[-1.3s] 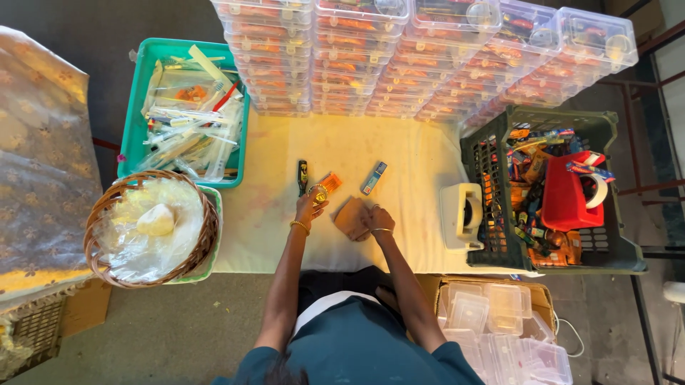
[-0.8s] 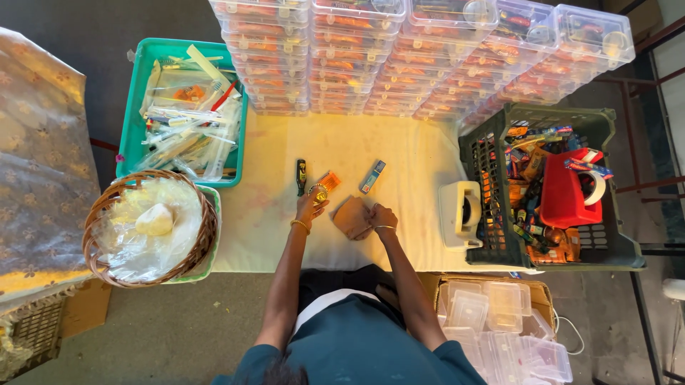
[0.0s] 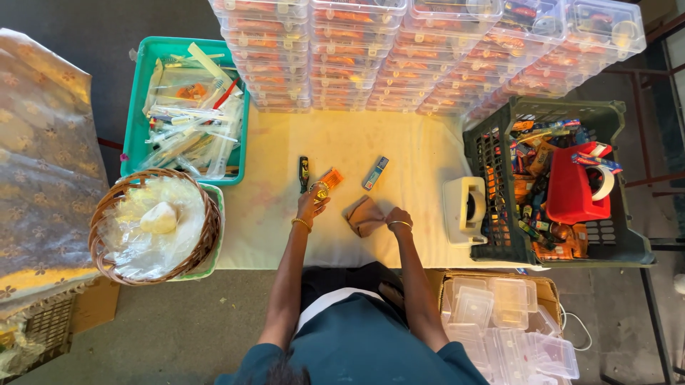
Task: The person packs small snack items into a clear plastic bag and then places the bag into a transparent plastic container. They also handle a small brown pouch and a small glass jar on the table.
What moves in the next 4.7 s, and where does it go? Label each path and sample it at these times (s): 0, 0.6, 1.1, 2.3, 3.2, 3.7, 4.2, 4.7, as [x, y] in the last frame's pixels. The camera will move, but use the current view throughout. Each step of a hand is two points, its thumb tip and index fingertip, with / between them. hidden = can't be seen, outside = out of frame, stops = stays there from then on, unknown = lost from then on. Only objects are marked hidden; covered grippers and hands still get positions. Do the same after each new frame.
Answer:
small glass jar with gold lid: [320, 192] [322, 194] [331, 196] [347, 191] [358, 188] [345, 190] [344, 175] hidden
small brown cloth pouch: [364, 216] [359, 216] [359, 203] [351, 178] [357, 173] [344, 182] [355, 172] [344, 167]
left hand: [317, 183]/[319, 188] [318, 185]/[320, 189] [326, 187]/[330, 191] [356, 194]/[354, 188] [358, 199]/[358, 178] [358, 202]/[352, 183] [358, 188]/[347, 159] [340, 169]/[347, 166]
right hand: [383, 218]/[390, 218] [368, 228]/[372, 221] [359, 206]/[367, 198] [358, 177]/[354, 166] [373, 173]/[358, 173] [348, 177]/[342, 170] [364, 174]/[355, 163] [340, 183]/[339, 166]

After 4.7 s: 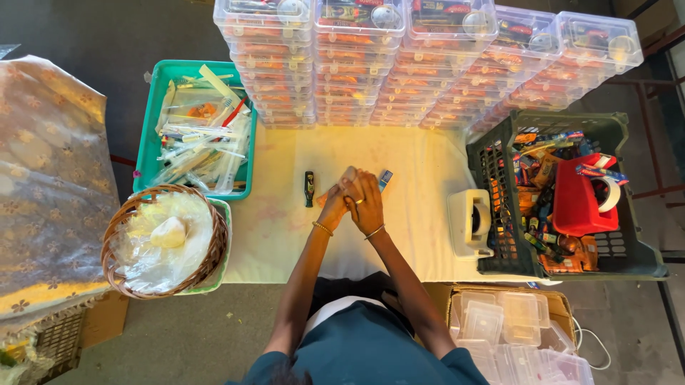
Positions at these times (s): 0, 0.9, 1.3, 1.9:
small glass jar with gold lid: hidden hidden [362, 191] [346, 187]
small brown cloth pouch: [349, 179] [364, 182] [361, 180] [365, 183]
left hand: [346, 181]/[353, 178] [357, 195]/[363, 189] [353, 193]/[358, 185] [340, 182]/[346, 180]
right hand: [346, 195]/[344, 178] [368, 178]/[364, 173] [377, 177]/[355, 180] [368, 184]/[366, 173]

